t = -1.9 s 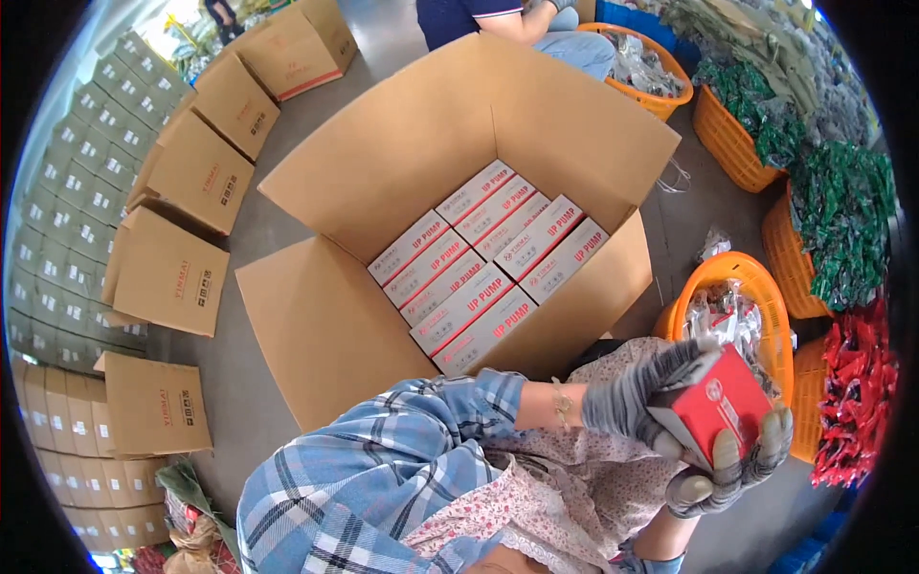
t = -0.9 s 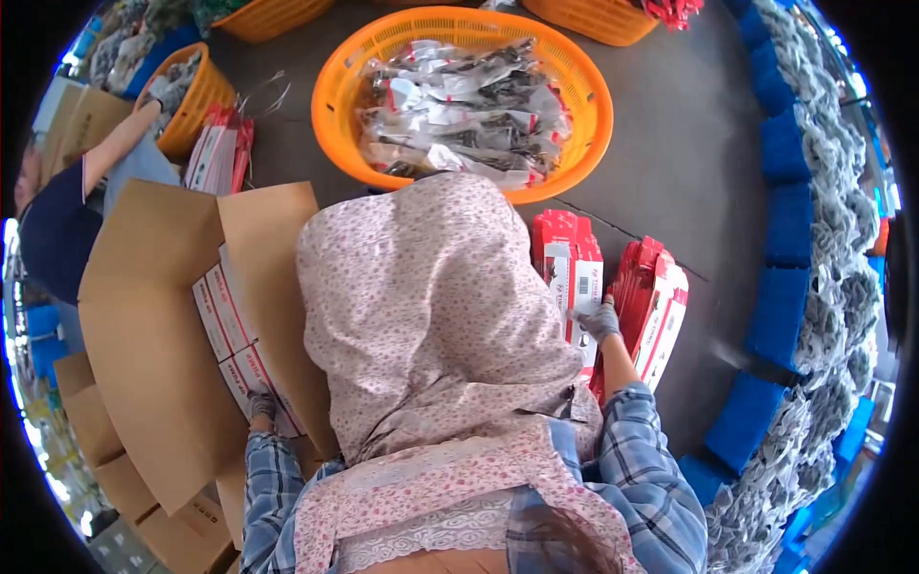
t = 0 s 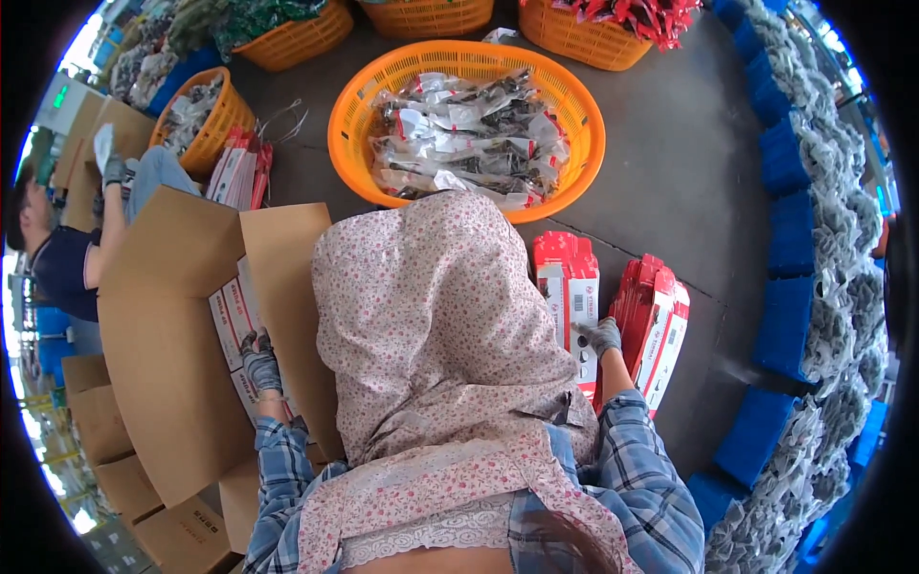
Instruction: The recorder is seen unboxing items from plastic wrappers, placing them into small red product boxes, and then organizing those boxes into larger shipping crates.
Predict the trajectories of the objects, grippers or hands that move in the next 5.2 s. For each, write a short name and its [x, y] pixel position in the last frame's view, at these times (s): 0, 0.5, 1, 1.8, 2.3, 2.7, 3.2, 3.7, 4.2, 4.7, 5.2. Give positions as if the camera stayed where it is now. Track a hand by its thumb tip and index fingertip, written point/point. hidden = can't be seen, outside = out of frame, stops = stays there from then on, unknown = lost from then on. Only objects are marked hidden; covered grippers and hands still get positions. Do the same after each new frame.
red and white pump box: [569, 304] [568, 307] [649, 262] [372, 295] [393, 319] [344, 347] [384, 363] [380, 379] [396, 388] [324, 316] [240, 271]
left hand: [260, 332]/[252, 333] [264, 328]/[258, 329] [222, 321]/[217, 316] [347, 292]/[305, 218] [392, 321]/[320, 241] [350, 394]/[335, 253] [376, 340]/[318, 233] [352, 354]/[267, 306] [354, 352]/[349, 340] [261, 258]/[276, 223] [172, 359]/[134, 285]
right hand: [575, 326]/[600, 324] [567, 342]/[598, 328] [678, 263]/[675, 260] [404, 279]/[406, 240] [411, 252]/[421, 233] [228, 313]/[223, 276] [344, 314]/[338, 260] [376, 316]/[367, 263] [394, 326]/[389, 322] [353, 320]/[314, 294] [321, 296]/[277, 220]

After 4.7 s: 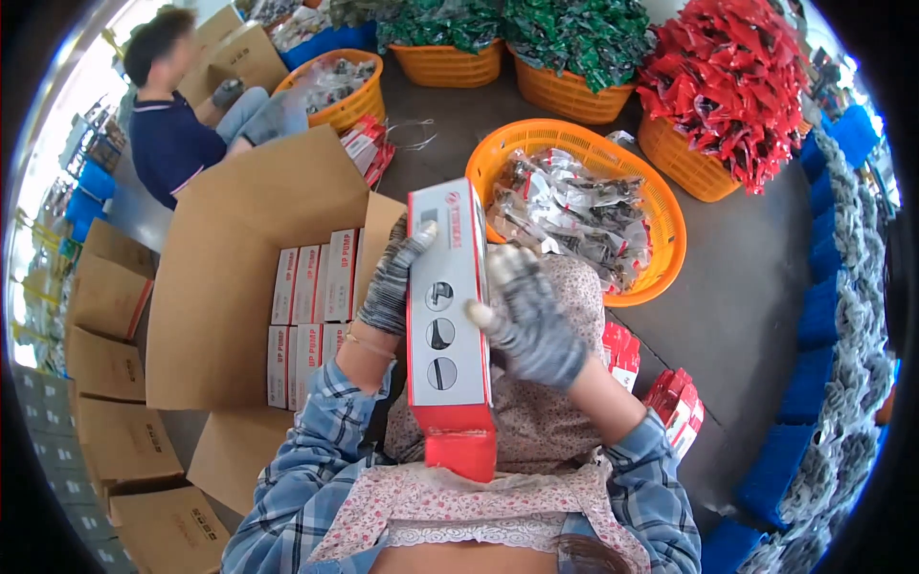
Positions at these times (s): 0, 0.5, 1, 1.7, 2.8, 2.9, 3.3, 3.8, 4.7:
red and white pump box: [448, 309] [518, 90] [440, 229] [506, 10] [400, 217] [447, 203] [455, 224] [460, 248] [461, 235]
metal part in clear plastic bag: hidden hidden [594, 202] [680, 239] [453, 220] [460, 214] hidden hidden hidden
left hand: [428, 237]/[437, 216] [359, 270]/[325, 190] [286, 207]/[334, 217] [421, 236]/[361, 200] [454, 267]/[410, 202] [445, 268]/[397, 186] [464, 255]/[418, 183] [472, 308]/[441, 238] [444, 288]/[429, 255]
right hand: [490, 319]/[478, 285] [475, 289]/[460, 215] [579, 184]/[587, 187] [685, 278]/[685, 268] [504, 170]/[514, 107] [521, 178]/[513, 126] [482, 233]/[492, 180] [495, 303]/[492, 239] [478, 275]/[482, 247]

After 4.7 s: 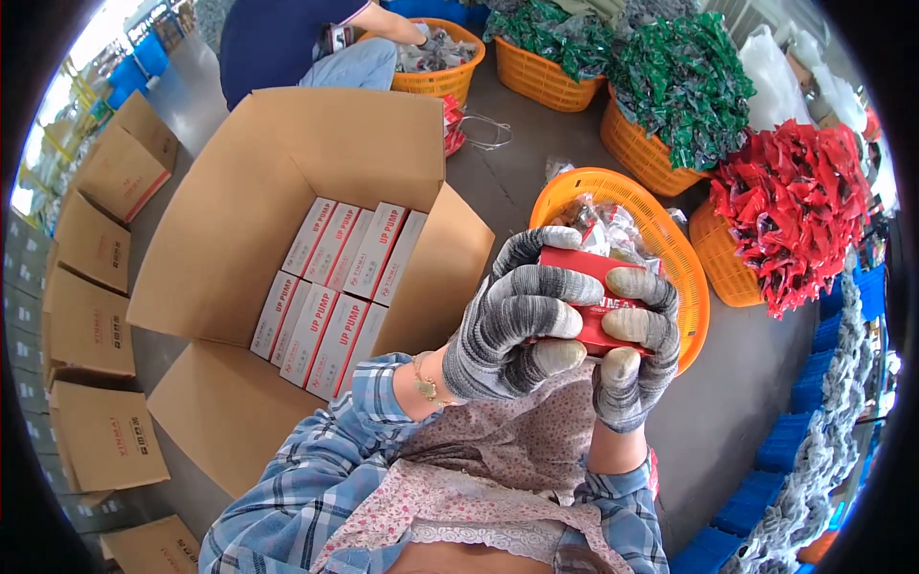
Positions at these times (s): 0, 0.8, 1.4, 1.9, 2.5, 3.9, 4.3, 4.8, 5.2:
red and white pump box: [589, 304] [553, 322] [245, 239] [346, 242] stops
red and white pump box: hidden hidden hidden hidden [572, 437] [583, 384] [598, 424] [562, 410] [574, 453]
left hand: [574, 363]/[568, 322] [546, 385]/[542, 351] [264, 207]/[266, 191] [354, 238]/[340, 247] [281, 317]/[277, 299] [579, 384]/[590, 318] [596, 448]/[629, 348] [587, 395]/[600, 320] [579, 441]/[604, 414]
right hand: [618, 368]/[608, 328] [577, 422]/[568, 361] [693, 357]/[705, 331] [670, 452]/[677, 442] [566, 456]/[585, 468] [631, 349]/[657, 335] [598, 399]/[627, 397] [599, 375]/[616, 351] [625, 437]/[642, 399]

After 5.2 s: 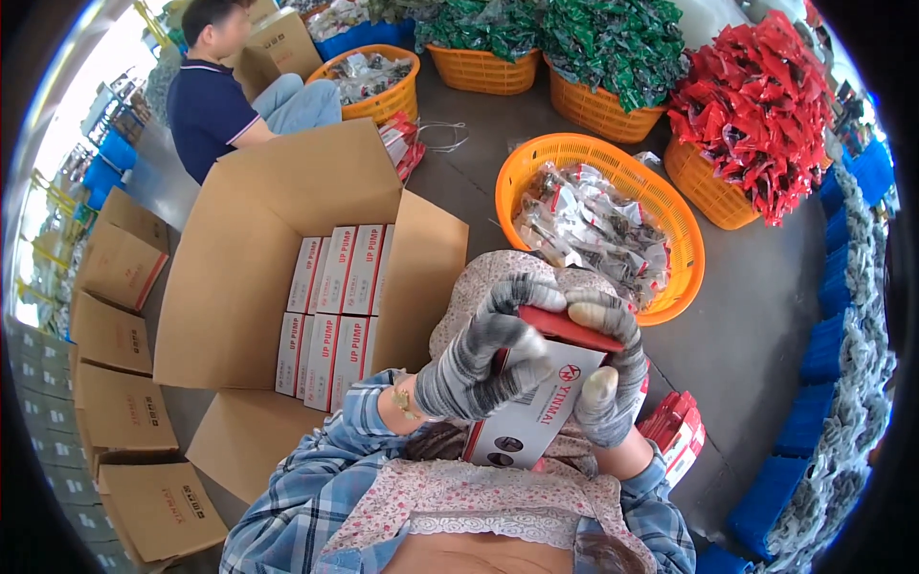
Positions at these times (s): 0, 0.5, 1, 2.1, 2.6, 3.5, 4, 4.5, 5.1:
red and white pump box: [543, 387] [526, 390] [495, 351] [447, 297] [430, 297] [493, 234] [528, 223] [575, 263] [530, 261]
metal part in clear plastic bag: hidden hidden hidden [570, 280] [597, 278] [657, 251] [644, 252] [641, 306] [514, 285]
left hand: [552, 378]/[558, 340] [545, 354]/[530, 293] [488, 309]/[471, 268] [362, 250]/[352, 207] [293, 333]/[295, 270] [462, 246]/[406, 172] [541, 254]/[492, 166] [599, 331]/[574, 227] [540, 325]/[481, 221]
right hand: [589, 360]/[600, 318] [583, 355]/[580, 330] [582, 317]/[582, 279] [556, 265]/[558, 261] [622, 319]/[626, 314] [654, 338]/[650, 316] [704, 327]/[717, 312] [770, 340]/[781, 319] [515, 265]/[522, 234]

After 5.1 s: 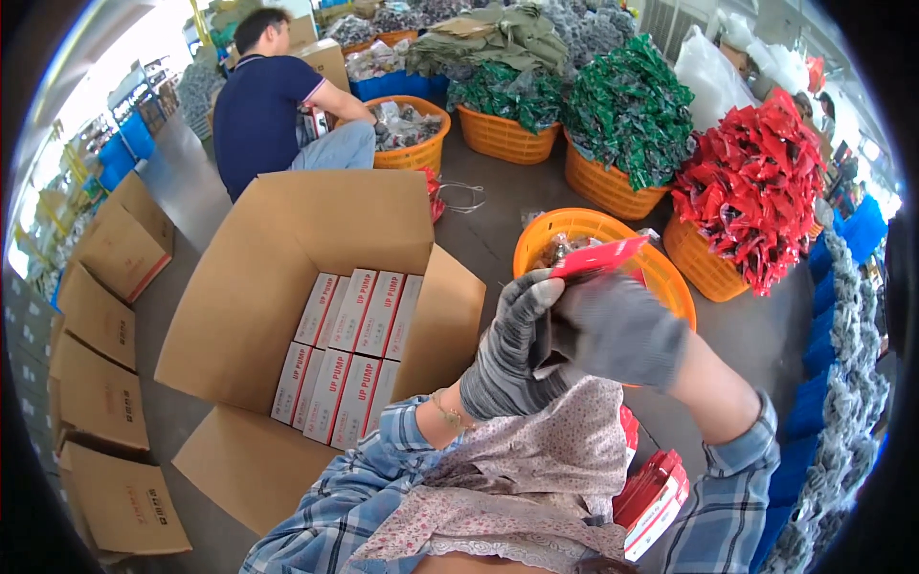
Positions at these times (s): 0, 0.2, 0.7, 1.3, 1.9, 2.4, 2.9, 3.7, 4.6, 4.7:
red and white pump box: [582, 316] [555, 291] [558, 314] [562, 307] [424, 287] [312, 386] [312, 400] hidden hidden hidden
red and white pump box: hidden hidden hidden hidden hidden hidden [646, 451] [601, 464] stops
metal part in clear plastic bag: [572, 333] [551, 321] hidden hidden hidden hidden hidden hidden hidden hidden
left hand: [580, 368]/[552, 281] [545, 340]/[526, 275] [555, 359]/[557, 312] [565, 362]/[556, 328] [472, 326]/[455, 282] [296, 386]/[290, 382] [288, 407]/[271, 404] [374, 318]/[367, 305] [366, 334]/[362, 326] [367, 331]/[363, 324]
right hand: [576, 317]/[579, 294] [620, 269]/[613, 241] [563, 371]/[579, 309] [594, 353]/[582, 323] [567, 358]/[583, 305] [687, 397]/[693, 389] [607, 508]/[602, 504] [592, 482]/[616, 485] [595, 489]/[604, 489] [603, 489]/[608, 488]

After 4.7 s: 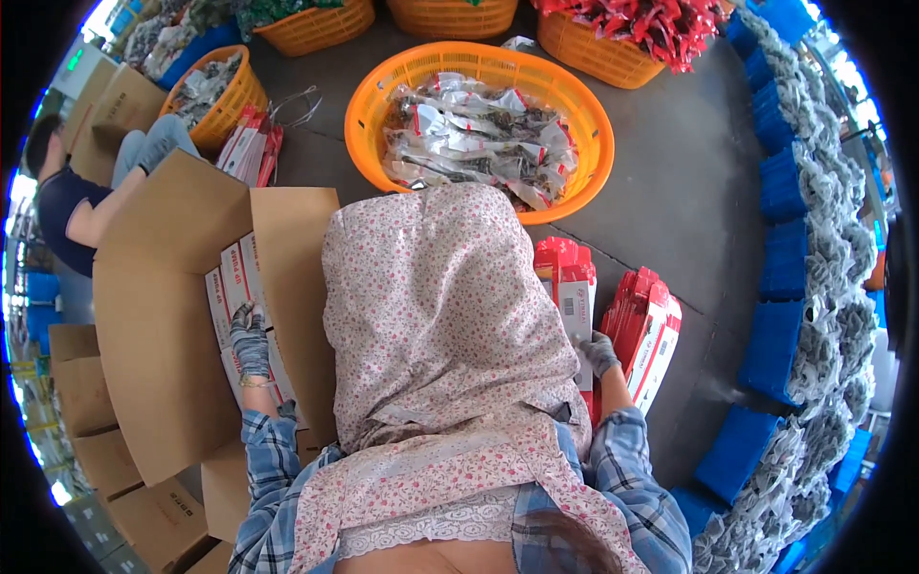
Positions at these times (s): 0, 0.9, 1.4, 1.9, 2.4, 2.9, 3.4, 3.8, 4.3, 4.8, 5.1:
red and white pump box: [569, 304] [418, 250] [390, 227] [434, 275] [400, 230] [424, 277] [413, 321] [405, 338] [412, 338] [404, 340] [368, 317]
left hand: [255, 309]/[250, 303] [392, 274]/[359, 186] [365, 387]/[298, 165] [358, 287]/[366, 165] [356, 291]/[314, 179] [380, 321]/[375, 226] [337, 294]/[323, 241] [328, 357]/[290, 322] [325, 314]/[312, 286] [329, 310]/[314, 285] [293, 277]/[282, 245]
right hand: [581, 338]/[586, 333] [432, 200]/[449, 145] [375, 264]/[402, 226] [232, 296]/[251, 275] [363, 242]/[402, 104] [365, 223]/[413, 104] [359, 316]/[385, 214] [376, 370]/[369, 275] [367, 307]/[364, 257] [354, 303]/[345, 287] [358, 277]/[352, 228]

